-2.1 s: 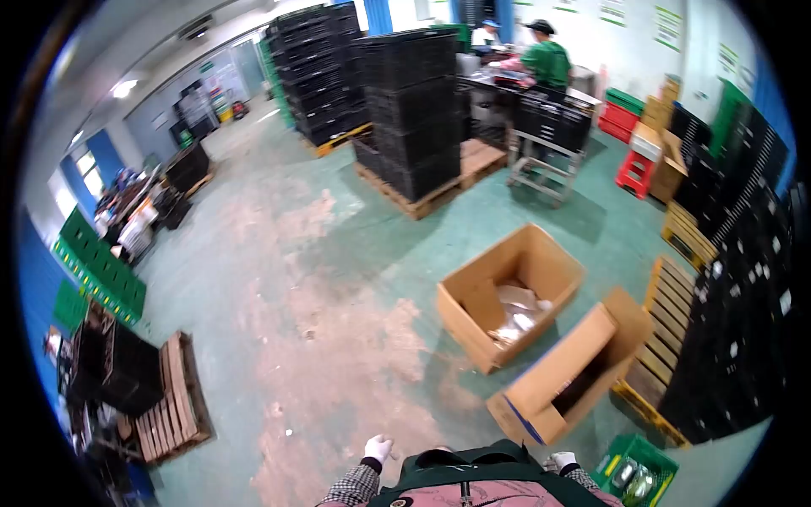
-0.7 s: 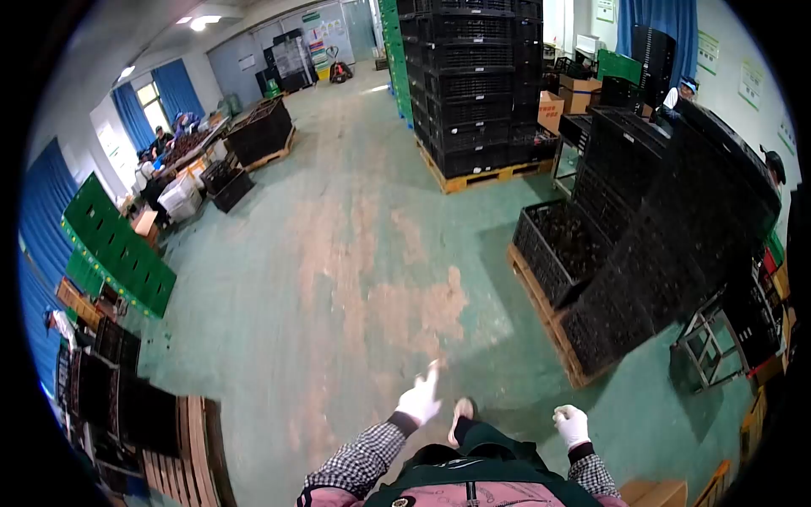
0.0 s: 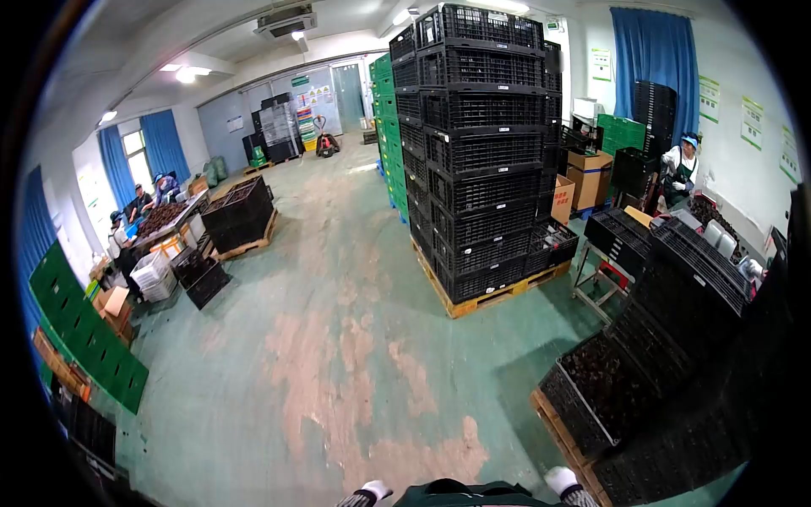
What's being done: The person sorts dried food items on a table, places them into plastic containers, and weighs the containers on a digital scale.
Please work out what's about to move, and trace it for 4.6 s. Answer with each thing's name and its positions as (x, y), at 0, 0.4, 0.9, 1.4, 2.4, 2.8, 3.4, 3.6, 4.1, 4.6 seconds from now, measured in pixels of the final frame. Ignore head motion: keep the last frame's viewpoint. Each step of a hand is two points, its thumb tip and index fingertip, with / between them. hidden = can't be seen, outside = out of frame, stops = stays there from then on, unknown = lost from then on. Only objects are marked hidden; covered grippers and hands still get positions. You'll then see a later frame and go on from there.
left hand: (392, 497)/(385, 489) (448, 365)/(442, 363) (431, 330)/(429, 333) (510, 270)/(511, 271) (549, 225)/(546, 226) (560, 218)/(557, 220) (584, 202)/(582, 203) (592, 200)/(591, 202) (608, 204)/(609, 205) (625, 221)/(637, 222)
right hand: (543, 475)/(547, 479) (549, 476)/(546, 474) (546, 295)/(547, 298) (577, 303)/(582, 307) (613, 228)/(624, 231) (614, 228)/(623, 231) (613, 234)/(621, 238) (612, 240)/(621, 246) (614, 229)/(622, 232) (614, 218)/(616, 219)

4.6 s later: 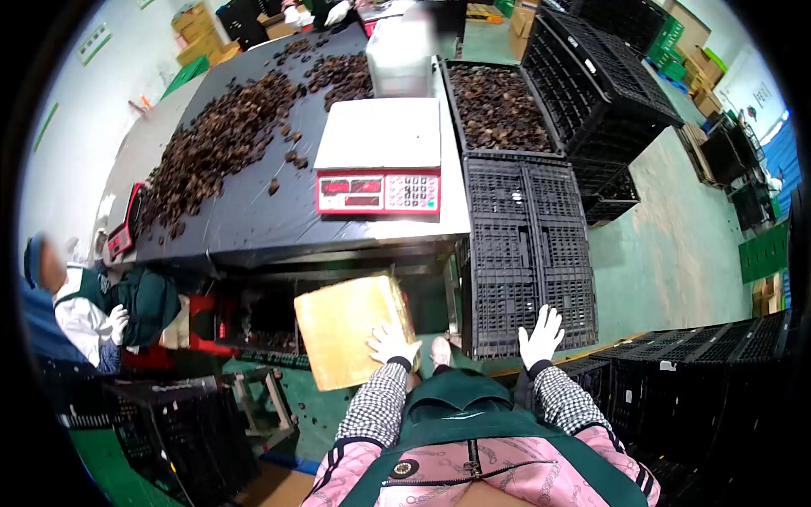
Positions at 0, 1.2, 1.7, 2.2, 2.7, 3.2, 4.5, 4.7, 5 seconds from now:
left hand: (419, 345)/(382, 321) (322, 331)/(313, 330) (305, 311)/(304, 323) (323, 289)/(327, 296) (320, 262)/(323, 267) (329, 233)/(330, 239) (299, 241)/(305, 234) (323, 230)/(330, 222) (414, 209)/(431, 200)
right hand: (522, 331)/(548, 306) (527, 325)/(550, 305) (528, 305)/(550, 310) (474, 284)/(508, 284) (437, 312)/(443, 324) (426, 293)/(423, 306) (530, 245)/(550, 240) (535, 250)/(555, 244) (534, 251)/(552, 250)

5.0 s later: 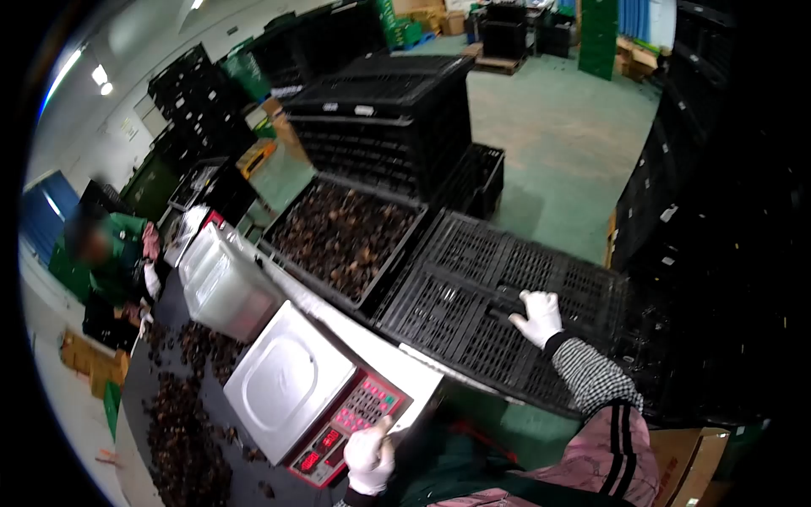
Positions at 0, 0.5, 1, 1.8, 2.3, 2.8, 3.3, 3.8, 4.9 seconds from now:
black folding plastic crate: (504, 304) (505, 315) (527, 303) (525, 309) (526, 305) (507, 305) (505, 297) stops
left hand: (384, 438)/(388, 422) (509, 339)/(510, 320) (525, 342)/(499, 337) (466, 337)/(465, 332) (467, 320)/(461, 314) (366, 232)/(381, 228) (400, 230)/(405, 243) (404, 220)/(408, 228) (392, 232)/(398, 228)
right hand: (513, 319)/(525, 298) (541, 271)/(546, 264) (575, 221)/(576, 211) (518, 364)/(525, 347) (532, 340)/(547, 342) (602, 344)/(612, 341) (513, 414)/(513, 382) stops

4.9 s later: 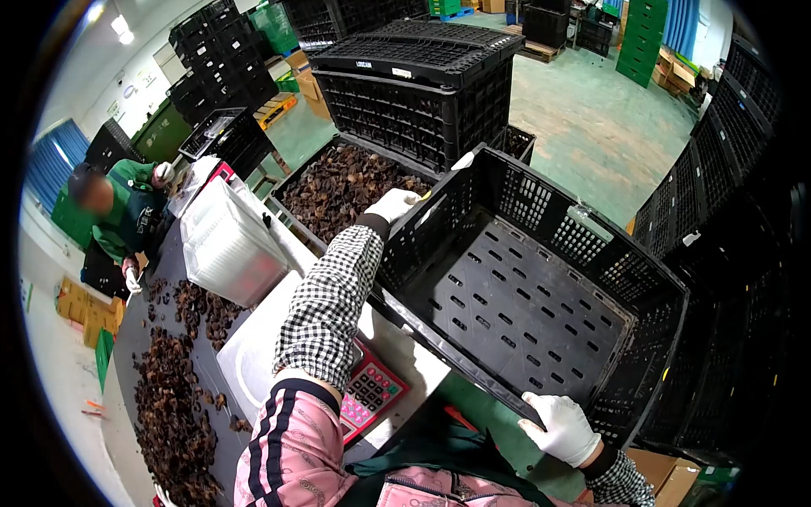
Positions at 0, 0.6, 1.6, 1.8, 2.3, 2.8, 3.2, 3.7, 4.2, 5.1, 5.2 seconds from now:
black folding plastic crate: (530, 298) (533, 297) (538, 286) (537, 284) (561, 305) (557, 300) (549, 294) (550, 297) (557, 304) outside outside
white printed paper label: hidden hidden (438, 229) (464, 282) (596, 178) (604, 174) (604, 187) (600, 185) (597, 183) (344, 232) (285, 264)
left hand: (416, 208)/(422, 204) (423, 201)/(425, 205) (445, 198)/(437, 183) (444, 194)/(438, 181) (490, 209)/(501, 189) (439, 185)/(437, 173) (466, 169)/(468, 159) (472, 170)/(471, 168) (473, 168)/(473, 157) (325, 333)/(295, 302) (273, 348)/(225, 323)
right hand: (520, 424)/(529, 395) (513, 317)/(509, 306) (445, 225)/(441, 225) (468, 271)/(472, 278) (597, 218)/(608, 193) (614, 183)/(610, 184) (614, 189)/(615, 194) (609, 190)/(610, 195) (609, 188)/(610, 193) (353, 254)/(350, 249) (282, 300)/(283, 295)

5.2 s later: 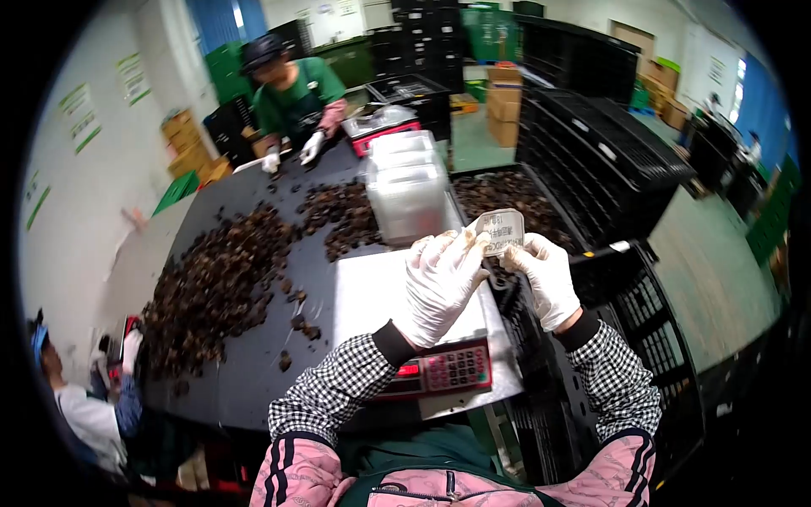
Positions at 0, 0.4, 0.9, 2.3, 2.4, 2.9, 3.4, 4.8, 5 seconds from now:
white printed paper label: (499, 232) (372, 257) (330, 323) (299, 348) (308, 351) (327, 378) (334, 372) stops
left hand: (475, 276)/(484, 240) (359, 281)/(362, 268) (310, 346)/(309, 337) (325, 386)/(306, 359) (310, 387)/(301, 369) (310, 358)/(325, 356) (316, 362)/(325, 360) (308, 372)/(307, 358) (322, 377)/(320, 358)
right hand: (506, 251)/(504, 249) (380, 270)/(380, 266) (342, 316)/(341, 315) (315, 360)/(311, 353) (321, 353)/(319, 346) (329, 371)/(330, 367) (343, 358)/(340, 356) (338, 369)/(341, 361) (333, 374)/(331, 358)

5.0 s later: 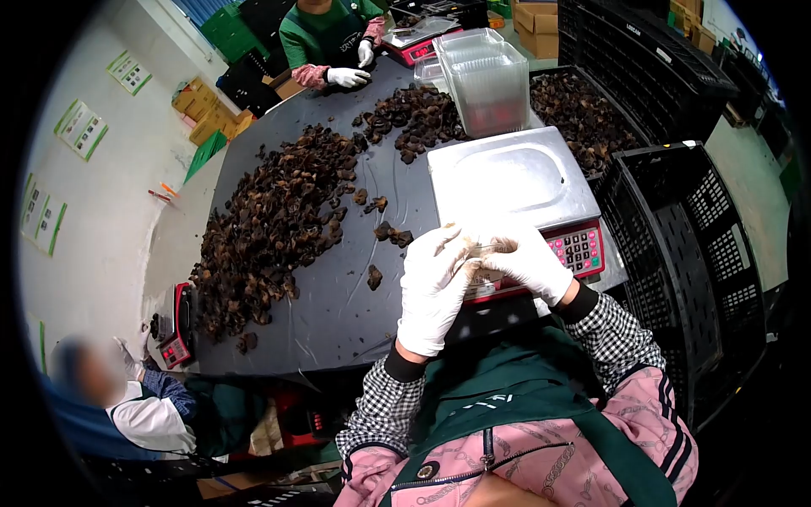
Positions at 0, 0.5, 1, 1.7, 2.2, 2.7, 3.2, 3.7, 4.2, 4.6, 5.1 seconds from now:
white printed paper label: (476, 256) (472, 270) (475, 264) (418, 267) (395, 261) (392, 278) (422, 282) (468, 271) (417, 345) (378, 430) outside
left hand: (471, 264)/(470, 239) (454, 252)/(456, 243) (419, 245)/(429, 243) (358, 258)/(349, 251) (398, 277)/(387, 264) (378, 289)/(367, 271) (421, 287)/(413, 275) (467, 283)/(461, 265) (414, 354)/(409, 337) (382, 435)/(383, 424) outside
right hand: (480, 259)/(469, 244) (473, 261)/(460, 245) (488, 249)/(473, 247) (424, 263)/(422, 258) (391, 259)/(387, 256) (408, 271)/(408, 268) (426, 283)/(423, 272) (473, 265)/(465, 260) (427, 339)/(418, 338) (385, 431)/(371, 430) (361, 413)/(361, 416)

